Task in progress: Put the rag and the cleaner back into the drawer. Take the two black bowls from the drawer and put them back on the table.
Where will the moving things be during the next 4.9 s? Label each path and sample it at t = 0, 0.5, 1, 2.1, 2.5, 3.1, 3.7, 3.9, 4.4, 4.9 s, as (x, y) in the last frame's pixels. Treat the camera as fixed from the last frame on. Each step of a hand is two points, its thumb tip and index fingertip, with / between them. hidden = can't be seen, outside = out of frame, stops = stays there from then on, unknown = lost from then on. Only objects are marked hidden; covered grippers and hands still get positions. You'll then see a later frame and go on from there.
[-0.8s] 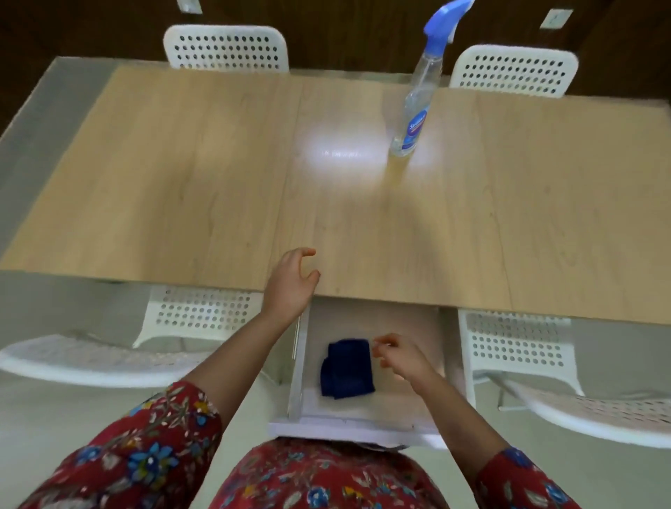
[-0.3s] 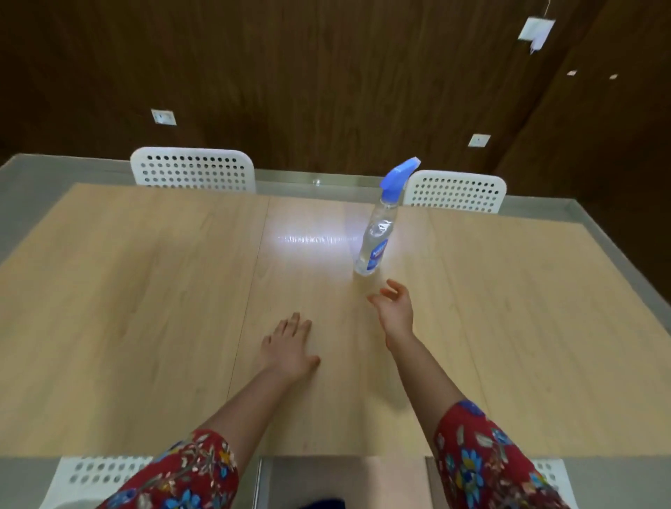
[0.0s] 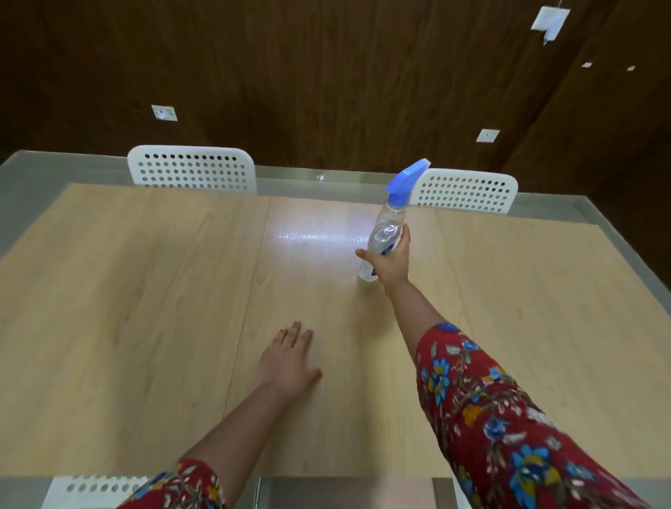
clear spray bottle with blue nozzle: (388, 228) (401, 321) outside outside outside outside hidden hidden hidden hidden
white drawer with metal handle: (354, 493) (354, 493) (354, 493) (354, 493) (354, 493) (361, 494) (348, 467) (359, 480) stops
white drawer with metal handle: hidden hidden hidden hidden hidden hidden (341, 505) (341, 505) (350, 483) outside
left hand: (320, 364)/(308, 322) (319, 368)/(307, 326) (249, 486)/(256, 455) outside/(252, 470) outside/(251, 474) outside/(258, 470) outside/(257, 477) outside/(258, 474) outside/(255, 468) outside/(255, 471)
right hand: (356, 252)/(399, 228) (366, 340)/(389, 317) outside outside outside outside outside/(359, 498) outside (340, 505)/(337, 478) outside

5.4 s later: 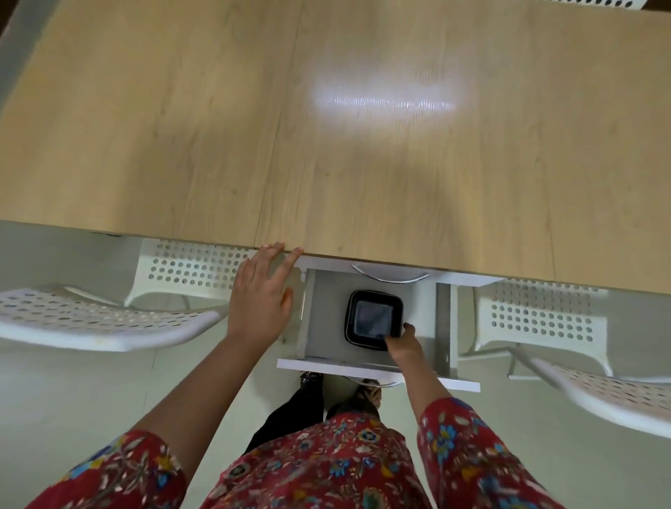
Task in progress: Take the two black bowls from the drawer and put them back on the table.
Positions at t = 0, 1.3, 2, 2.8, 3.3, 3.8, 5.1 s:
white drawer with metal handle: (377, 336) (377, 336) (377, 333) (381, 289) (379, 286) (379, 286) hidden
black square bowl: (374, 318) (391, 195) (393, 192) (393, 192) (393, 192) (391, 196) (452, 103)
black square bowl: (372, 322) (388, 201) (390, 198) (390, 198) (390, 198) (388, 200) (335, 103)
left hand: (282, 292)/(294, 248) (277, 296)/(294, 253) (284, 291)/(294, 247) (284, 291)/(293, 247) (293, 280)/(297, 243) (332, 207)/(331, 196) (300, 104)/(305, 101)
right hand: (384, 335)/(403, 329) (413, 221)/(414, 228) (362, 384)/(368, 382) (377, 308)/(380, 280) (404, 284)/(396, 279) (419, 219)/(445, 183) (488, 112)/(481, 103)

